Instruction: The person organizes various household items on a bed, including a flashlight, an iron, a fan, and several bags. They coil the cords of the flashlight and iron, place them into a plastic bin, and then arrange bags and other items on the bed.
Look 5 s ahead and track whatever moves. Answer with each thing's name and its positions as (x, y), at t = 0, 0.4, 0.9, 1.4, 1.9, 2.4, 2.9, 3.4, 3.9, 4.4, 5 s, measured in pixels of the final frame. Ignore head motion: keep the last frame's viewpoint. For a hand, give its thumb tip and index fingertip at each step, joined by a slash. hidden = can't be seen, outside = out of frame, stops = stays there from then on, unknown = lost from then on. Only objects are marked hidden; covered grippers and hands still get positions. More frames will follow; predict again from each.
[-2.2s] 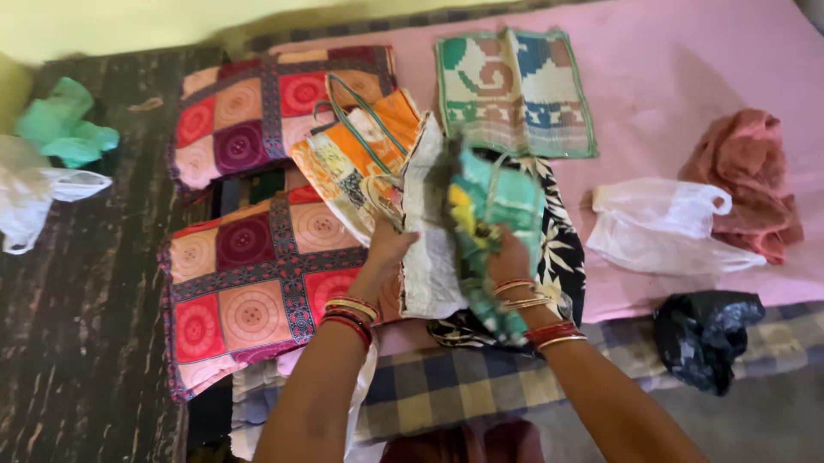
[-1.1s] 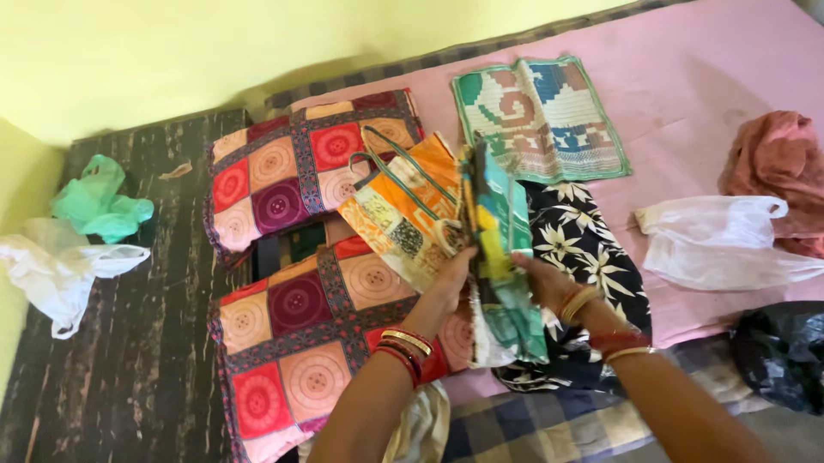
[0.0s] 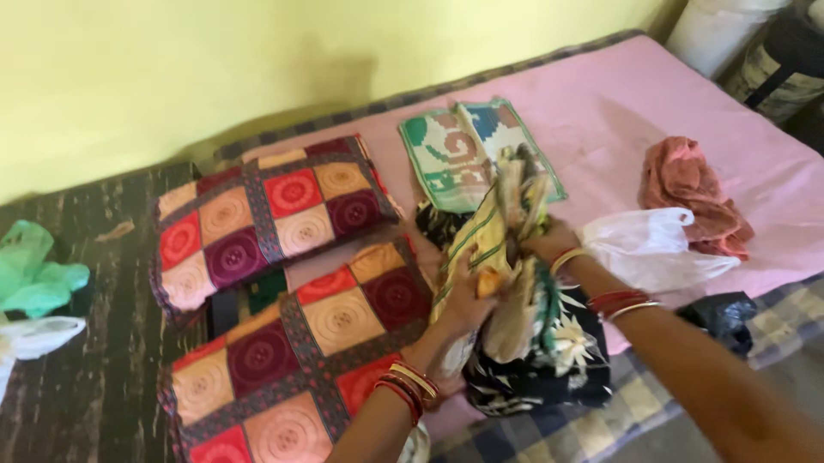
green printed shopping bag: (543, 302) (563, 344) (612, 339) hidden hidden hidden hidden hidden hidden (794, 17) (790, 22)
white woven bag: (515, 277) (544, 285) (588, 266) outside outside hidden hidden hidden hidden hidden hidden
orange and cream tote bag with green handles: (474, 264) (564, 304) (655, 332) outside outside outside outside outside outside outside outside
left hand: (494, 299)/(492, 279) (539, 349)/(536, 332) (555, 334)/(545, 318) (674, 215)/(691, 225) outside outside outside outside outside outside outside
right hand: (523, 249)/(525, 236) (523, 295)/(515, 281) (587, 281)/(583, 268) outside outside outside outside outside outside outside outside

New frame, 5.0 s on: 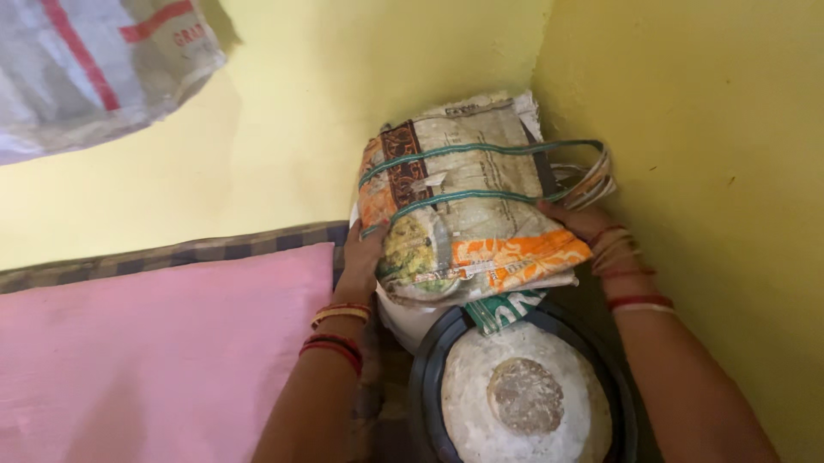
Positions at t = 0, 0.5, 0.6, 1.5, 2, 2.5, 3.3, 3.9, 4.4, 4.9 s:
left hand: (386, 220)/(362, 220) (399, 287)/(390, 258) (373, 331)/(339, 280) unknown
right hand: (534, 219)/(552, 202) (433, 281)/(446, 211) (400, 268)/(423, 206) unknown

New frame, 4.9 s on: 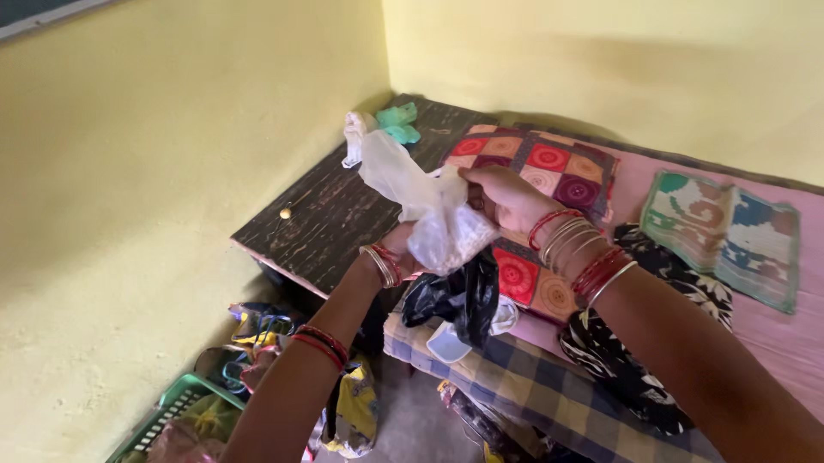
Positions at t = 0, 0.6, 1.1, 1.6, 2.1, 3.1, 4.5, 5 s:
black plastic bag: (453, 293) (431, 332) (340, 431) outside (396, 364) hidden (549, 243) (507, 127)
white plastic bag: (431, 206) (416, 226) (389, 317) (369, 316) (500, 276) (612, 237) (536, 285) (520, 175)
white cap: (470, 328) (470, 328) (470, 328) (470, 328) (470, 328) (470, 328) (481, 354) (466, 213)
left hand: (430, 218)/(450, 223) (434, 270)/(434, 256) (347, 354)/(310, 351) (279, 368)/(277, 360) (413, 219)/(407, 219) (611, 232)/(627, 239) (484, 358)/(482, 351) (474, 189)/(471, 195)
right hand: (460, 169)/(453, 181) (426, 239)/(414, 229) (399, 326)/(397, 297) (382, 348)/(370, 294) (541, 234)/(556, 206) (646, 167)/(654, 152) (543, 283)/(547, 266) (529, 173)/(524, 168)

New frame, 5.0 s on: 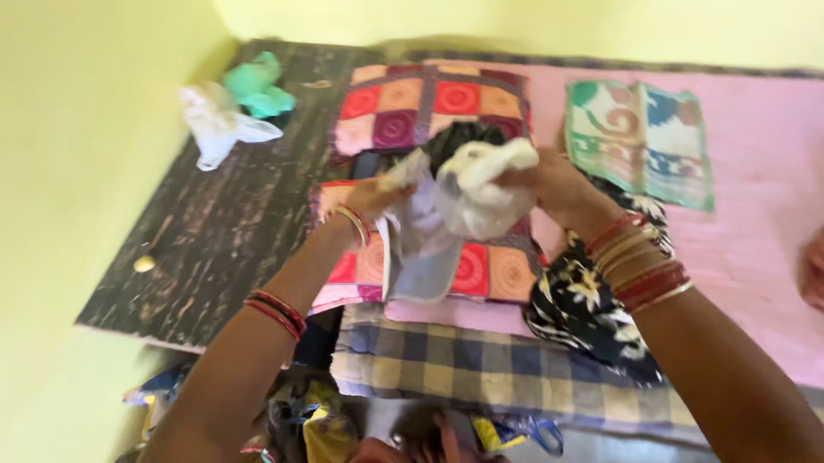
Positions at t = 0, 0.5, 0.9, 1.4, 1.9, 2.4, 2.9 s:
black plastic bag: (461, 139) (282, 111) (217, 121) (173, 128) (159, 163) (218, 92) (200, 160)
white plastic bag: (483, 186) (305, 149) (224, 179) (192, 151) (192, 169) (244, 122) (229, 174)
white cap: (415, 231) (257, 188) (205, 206) (199, 213) (191, 213) stops
white plastic bag: (219, 122) (219, 122) (219, 122) (219, 122) (168, 143) (233, 123) (195, 161)
green plastic bag: (260, 86) (260, 86) (260, 86) (260, 86) (260, 86) (260, 86) (186, 119)
left hand: (411, 190)/(406, 193) (212, 167)/(225, 176) (204, 202)/(209, 206) (239, 227)/(183, 215) (240, 237)/(186, 225) (242, 237)/(187, 227) (240, 232)/(194, 220)
right hand: (496, 184)/(483, 171) (304, 142)/(299, 129) (224, 171)/(222, 166) (188, 145)/(192, 132) (180, 161)/(169, 140) (231, 107)/(237, 109) (214, 162)/(202, 133)

